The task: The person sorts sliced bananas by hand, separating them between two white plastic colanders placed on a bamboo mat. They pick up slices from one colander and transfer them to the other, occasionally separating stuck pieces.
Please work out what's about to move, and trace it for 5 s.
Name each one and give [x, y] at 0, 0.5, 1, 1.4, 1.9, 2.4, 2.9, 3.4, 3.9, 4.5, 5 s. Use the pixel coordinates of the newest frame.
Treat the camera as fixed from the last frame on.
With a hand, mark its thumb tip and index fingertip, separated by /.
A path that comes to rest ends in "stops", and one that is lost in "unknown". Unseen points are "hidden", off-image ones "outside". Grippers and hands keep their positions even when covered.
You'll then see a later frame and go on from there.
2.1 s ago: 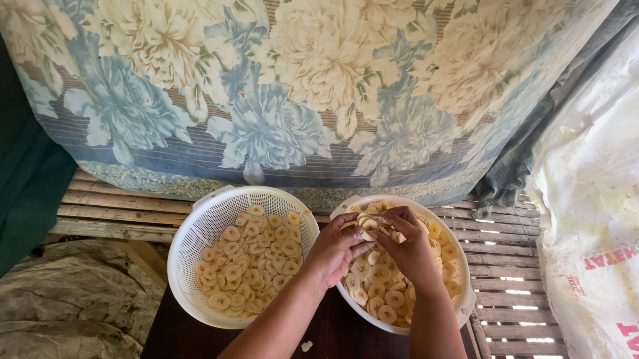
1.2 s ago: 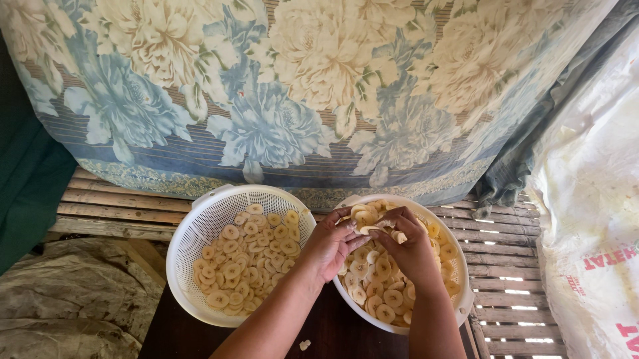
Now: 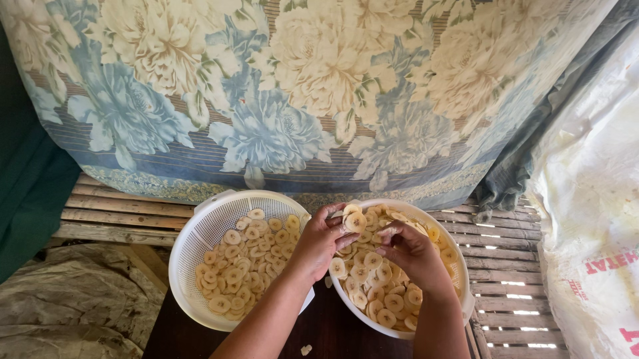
small clump of banana slices: [353, 219] [365, 231] [356, 221] [365, 228] [369, 226] [370, 222] [369, 228] [371, 228] hidden hidden hidden
left hand: [346, 224]/[347, 207] [358, 239]/[359, 217] [349, 225]/[352, 214] [353, 223]/[359, 218] [361, 228]/[368, 221] [359, 227]/[362, 218] [360, 230]/[366, 224] [361, 229]/[361, 218] [288, 224]/[288, 223] [299, 223]/[292, 219] [291, 236]/[288, 222]
right hand: [380, 250]/[380, 236] [373, 239]/[377, 230] [383, 250]/[383, 241] [369, 238]/[373, 222] [378, 233]/[381, 227] [384, 231]/[381, 225] [377, 235]/[381, 219] [383, 241]/[384, 230] [402, 224]/[399, 219] stops

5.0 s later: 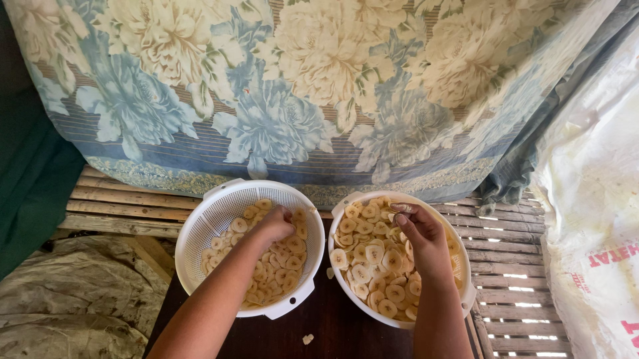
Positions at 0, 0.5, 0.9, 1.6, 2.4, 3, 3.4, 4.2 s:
large handful of banana slices: hidden hidden hidden [292, 245] [283, 240] [314, 214] [330, 209] [326, 220]
left hand: [293, 229]/[290, 216] [298, 235]/[296, 219] [292, 263]/[299, 231] [283, 263]/[298, 238] [291, 247]/[297, 230] [313, 214]/[312, 203] [335, 211]/[331, 200] [317, 222]/[323, 209]
right hand: [399, 219]/[395, 208] [406, 222]/[402, 211] [404, 223]/[400, 214] [402, 223]/[396, 213] [395, 225]/[391, 216] [350, 240]/[349, 220] [364, 229]/[363, 223] [405, 233]/[408, 235]

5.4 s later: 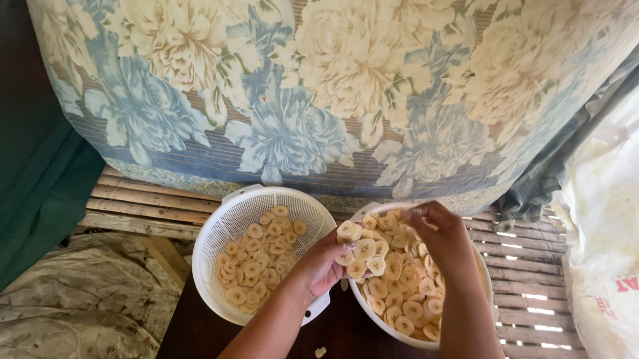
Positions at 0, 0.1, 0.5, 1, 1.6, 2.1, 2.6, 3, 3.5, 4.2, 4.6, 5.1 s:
large handful of banana slices: [361, 249] [359, 245] [353, 233] [351, 229] [350, 229] [350, 229] [351, 226] [356, 238] [358, 243] [362, 257] [361, 266] [368, 257]
left hand: [353, 243]/[362, 229] [351, 242]/[360, 225] [351, 238]/[354, 214] [358, 239]/[352, 217] [357, 240]/[350, 215] [347, 234]/[349, 213] [342, 230]/[349, 214] [353, 237]/[359, 220] [353, 239]/[361, 226] [354, 248]/[364, 235] [360, 251]/[371, 249] [366, 250]/[376, 242]
right hand: [405, 211]/[405, 215] [390, 241]/[393, 231] [373, 252]/[378, 244] [376, 247]/[374, 230] [395, 247]/[394, 238] [395, 251]/[399, 245] [387, 251]/[386, 248] [371, 243]/[386, 229] [374, 243]/[384, 232] [407, 250]/[410, 238] [368, 244]/[369, 232] [379, 235]/[383, 232]

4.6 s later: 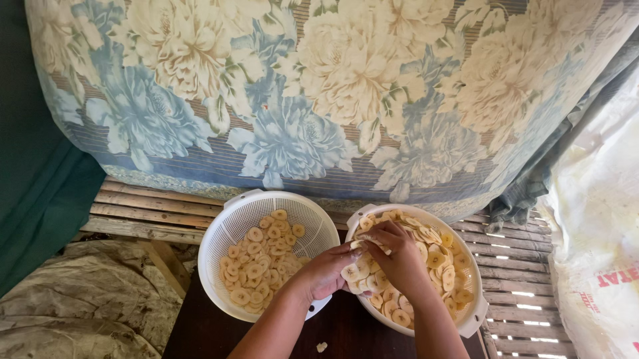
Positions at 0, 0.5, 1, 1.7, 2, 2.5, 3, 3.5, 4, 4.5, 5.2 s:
large handful of banana slices: [359, 265] [366, 257] [363, 253] [347, 247] [354, 248] [358, 252] [359, 252] [353, 246] [351, 245] [355, 250] [357, 252]
left hand: [358, 251]/[368, 248] [364, 249]/[373, 242] [358, 259]/[366, 235] [354, 252]/[352, 234] [359, 253]/[358, 238] [360, 255]/[364, 237] [364, 252]/[364, 236] [351, 239]/[355, 233] [349, 240]/[355, 235] [356, 246]/[360, 237] [356, 250]/[362, 239]
right hand: [366, 244]/[367, 232] [377, 234]/[380, 232] [421, 249]/[423, 248] [368, 254]/[369, 234] [388, 248]/[385, 235] [380, 244]/[379, 240] [372, 237]/[371, 237] [382, 251]/[386, 246] [357, 270]/[358, 259] [381, 242]/[384, 231] [375, 245]/[381, 228]

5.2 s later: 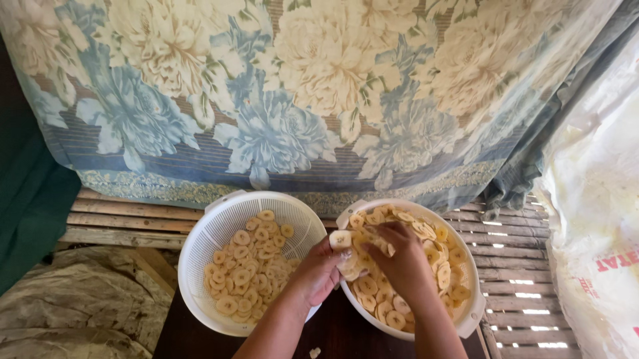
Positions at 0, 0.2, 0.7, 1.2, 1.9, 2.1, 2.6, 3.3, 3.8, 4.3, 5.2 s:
large handful of banana slices: [349, 252] [349, 252] [354, 257] [358, 260] [349, 249] [349, 252] [352, 249] [352, 246] [350, 246] [356, 255] [362, 260]
left hand: [348, 251]/[355, 239] [351, 249]/[354, 240] [357, 257]/[359, 240] [350, 247]/[361, 245] [336, 237]/[353, 236] [338, 237]/[356, 237] [338, 235]/[355, 234] [359, 261]/[357, 235] [347, 242]/[354, 231] [358, 256]/[364, 241] [361, 252]/[369, 240]
right hand: [367, 244]/[372, 227] [364, 245]/[369, 235] [382, 240]/[387, 231] [383, 235]/[381, 229] [352, 271]/[352, 252] [356, 262]/[354, 251] [374, 263]/[374, 248] [395, 253]/[393, 244] [394, 248]/[398, 244] [379, 238]/[377, 234] [386, 233]/[385, 231]

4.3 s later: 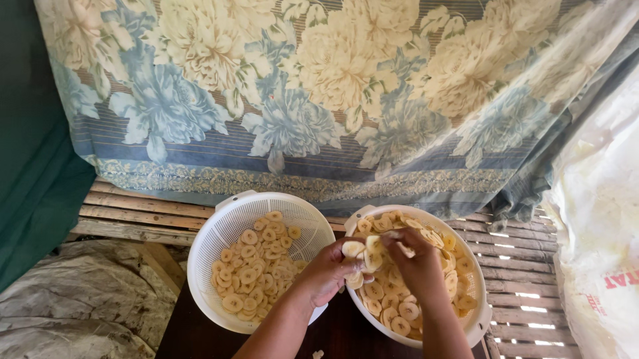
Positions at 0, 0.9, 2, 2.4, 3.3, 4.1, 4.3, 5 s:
large handful of banana slices: [361, 257] [367, 262] [382, 256] [369, 242] [368, 246] [366, 231] [366, 236] [366, 226]
left hand: [363, 258]/[370, 245] [367, 255]/[375, 244] [391, 247]/[391, 248] [367, 235]/[377, 227] [368, 231]/[377, 222] [352, 235]/[360, 210] [357, 240]/[361, 211] [364, 259]/[361, 207]
right hand: [385, 241]/[383, 238] [392, 237]/[390, 236] [409, 243]/[409, 230] [403, 243]/[404, 231] [387, 255]/[385, 239] [367, 247]/[369, 236] [384, 238]/[382, 229] [361, 238]/[370, 233]

